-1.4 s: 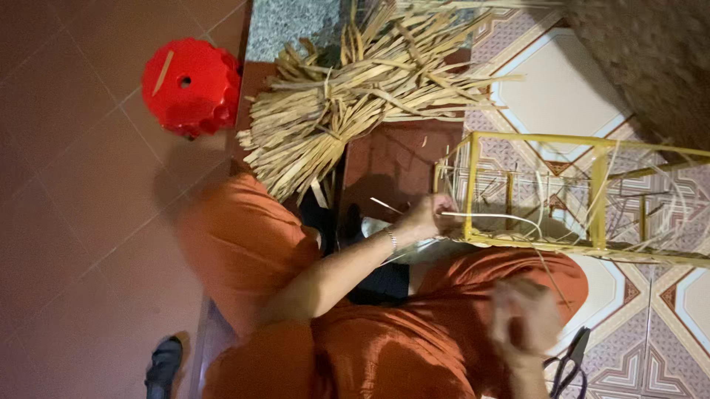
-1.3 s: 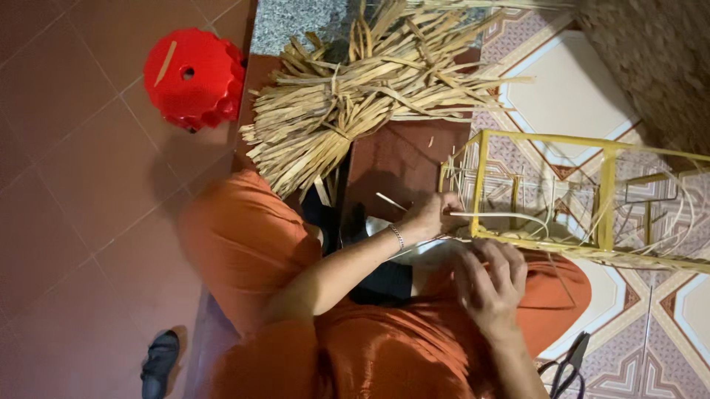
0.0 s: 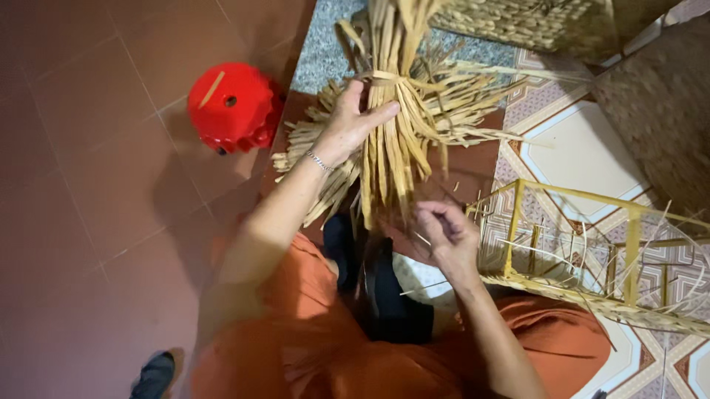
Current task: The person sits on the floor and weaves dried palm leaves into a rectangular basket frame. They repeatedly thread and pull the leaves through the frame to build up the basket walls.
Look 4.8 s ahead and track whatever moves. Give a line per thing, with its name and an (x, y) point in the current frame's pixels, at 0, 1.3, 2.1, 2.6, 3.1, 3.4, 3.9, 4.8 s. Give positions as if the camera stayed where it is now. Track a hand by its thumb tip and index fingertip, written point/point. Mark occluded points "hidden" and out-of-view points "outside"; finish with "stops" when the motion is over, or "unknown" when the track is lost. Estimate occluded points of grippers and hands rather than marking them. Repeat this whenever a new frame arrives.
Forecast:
tied bundle of dried palm leaves: (390, 94) (401, 111) (394, 108) (390, 102) (384, 100) (386, 98) (390, 98) (413, 103)
left hand: (397, 107)/(382, 84) (406, 126)/(402, 84) (389, 106)/(396, 78) (367, 101)/(384, 91) (358, 95)/(389, 97) (365, 93)/(385, 82) (377, 98)/(384, 71) (420, 146)/(396, 93)
right hand: (423, 217)/(421, 207) (431, 185)/(440, 174) (417, 211)/(416, 202) (398, 244)/(395, 243) (420, 223)/(438, 199) (448, 201)/(460, 194) (426, 219)/(423, 216) (437, 195)/(447, 174)

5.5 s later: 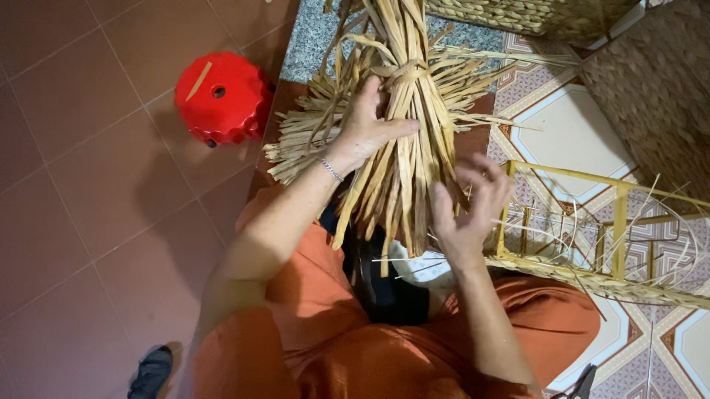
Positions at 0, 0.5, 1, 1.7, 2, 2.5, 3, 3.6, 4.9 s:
tied bundle of dried palm leaves: (407, 89) (411, 96) (412, 99) (405, 97) (391, 97) (289, 41) (357, 61) (395, 111) (395, 111)
single long dried palm leaf strip: hidden hidden hidden hidden (412, 162) (422, 223) (499, 248) (470, 171) (544, 346)
left hand: (417, 124)/(389, 79) (409, 120)/(408, 100) (406, 117)/(408, 100) (405, 117)/(401, 93) (411, 106)/(387, 77) (314, 22)/(252, 21) (365, 86)/(351, 63) (472, 157)/(485, 157) (526, 321)/(533, 317)
right hand: (438, 188)/(455, 178) (427, 186)/(426, 189) (439, 189)/(436, 185) (430, 182)/(432, 181) (428, 194)/(426, 196) (436, 246)/(439, 255) (506, 293)/(498, 272) (528, 314)/(521, 303) (549, 354)/(555, 350)

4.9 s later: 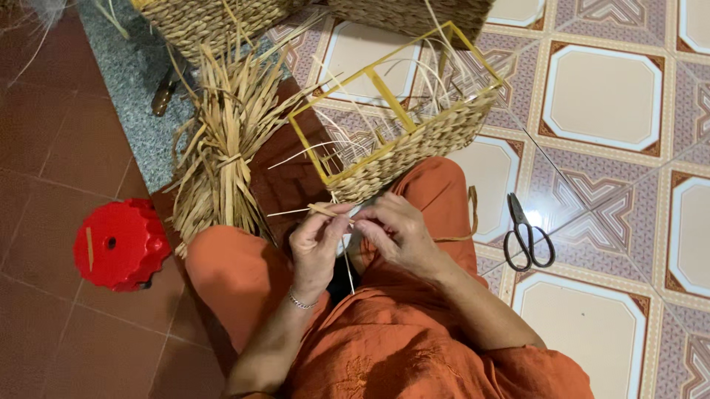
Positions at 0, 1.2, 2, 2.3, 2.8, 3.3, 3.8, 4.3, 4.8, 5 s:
single long dried palm leaf strip: (361, 222) (313, 207) (380, 193) (414, 215) stops
left hand: (342, 217)/(348, 210) (168, 174)/(181, 173) (225, 170)/(226, 166) (335, 210)/(341, 203) (317, 197)/(317, 193) (332, 192)/(331, 183) (333, 189)/(336, 183) (337, 180)/(334, 182) (318, 181)/(310, 169) (326, 191)/(327, 179)
right hand: (357, 225)/(360, 218) (423, 239)/(435, 235) (532, 220)/(548, 222) (472, 202)/(478, 188) (367, 201)/(365, 202) (354, 191)/(356, 190) (351, 187)/(357, 191) (348, 192)/(352, 192) (340, 195)/(328, 181) (340, 197)/(330, 185)

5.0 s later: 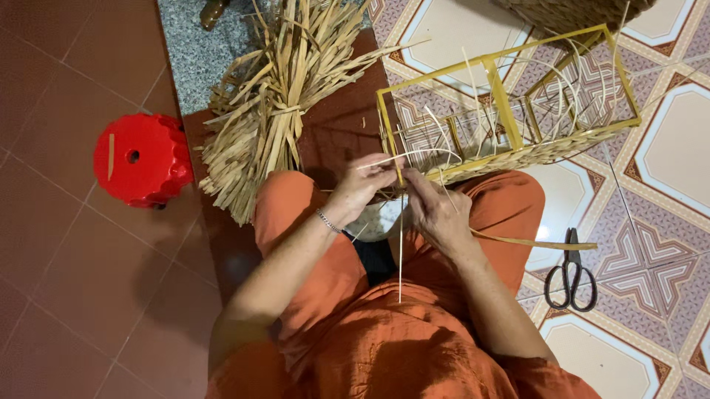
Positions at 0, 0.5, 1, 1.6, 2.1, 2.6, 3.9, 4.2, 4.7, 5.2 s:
single long dried palm leaf strip: (479, 234) (487, 235) (489, 233) (460, 248) (541, 258) (444, 225) (383, 230) (392, 232) (399, 230) (408, 230)
left hand: (394, 174)/(399, 161) (387, 179)/(388, 180) (398, 193)/(406, 182) (407, 178)/(406, 176) (407, 177)/(406, 174) (407, 178)/(390, 162) (411, 167)/(413, 164) (414, 169)/(414, 163) (412, 174)/(420, 155) (406, 178)/(413, 147)
right hand: (413, 187)/(409, 171) (412, 186)/(409, 170) (420, 193)/(425, 168) (457, 261)/(456, 255) (639, 362)/(609, 356) (466, 265)/(462, 280) (417, 185)/(430, 188) (418, 184)/(430, 188) (417, 186)/(429, 181) (417, 194)/(428, 192)

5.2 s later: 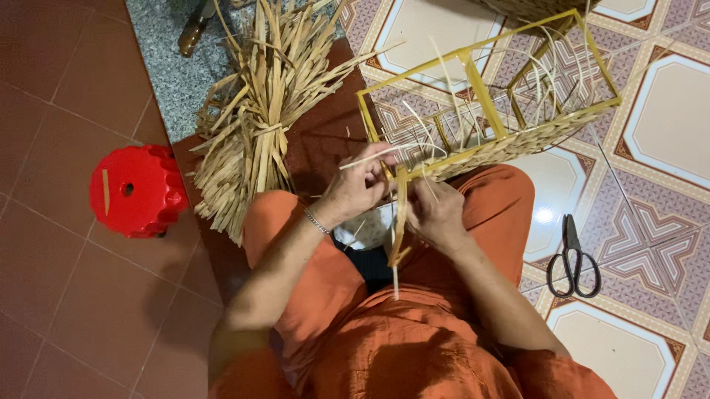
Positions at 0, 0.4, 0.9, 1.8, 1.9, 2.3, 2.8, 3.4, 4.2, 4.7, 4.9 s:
single long dried palm leaf strip: (398, 233) (394, 228) (446, 201) (489, 244) (485, 242) (485, 245) (474, 243) (476, 246) (464, 234) (521, 239) (537, 241)
left hand: (391, 181)/(394, 150) (384, 175)/(387, 168) (391, 178)/(387, 169) (392, 181)/(391, 171) (391, 179)/(390, 169) (391, 179)/(393, 168) (396, 179)/(396, 172) (395, 180)/(390, 174) (397, 179)/(401, 172) (394, 174)/(392, 165) (391, 175)/(389, 168)
right hand: (403, 196)/(414, 193) (413, 188)/(417, 184) (476, 221)/(480, 215) (434, 195)/(434, 180) (418, 183)/(419, 175) (413, 179)/(413, 181) (409, 186)/(416, 179) (417, 192)/(422, 184) (462, 237)/(460, 236) (677, 361)/(668, 334) outside/(694, 340)

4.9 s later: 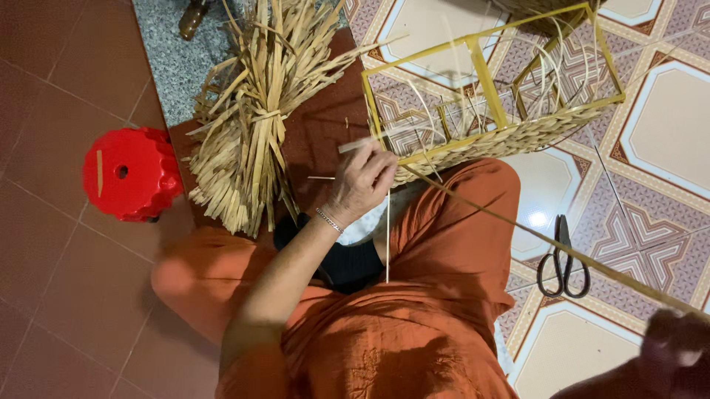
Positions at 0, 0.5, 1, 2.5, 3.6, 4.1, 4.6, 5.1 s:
single long dried palm leaf strip: (538, 237) (429, 215) (393, 204) (373, 207) (482, 216) (465, 220) (517, 229) (482, 279)
left hand: (394, 165)/(393, 158) (401, 196)/(398, 183) (397, 147)/(399, 137) (406, 149)/(410, 146) (406, 170)/(407, 148) (407, 167)/(413, 158) (411, 170)/(411, 153) (396, 175)/(395, 163)
right hand: (703, 358)/(687, 340) (451, 258)/(452, 278) (427, 190)/(421, 165) (433, 189)/(437, 193) (440, 185)/(448, 185) (453, 216)/(459, 217) (619, 288)/(609, 274) (572, 300)/(560, 311)

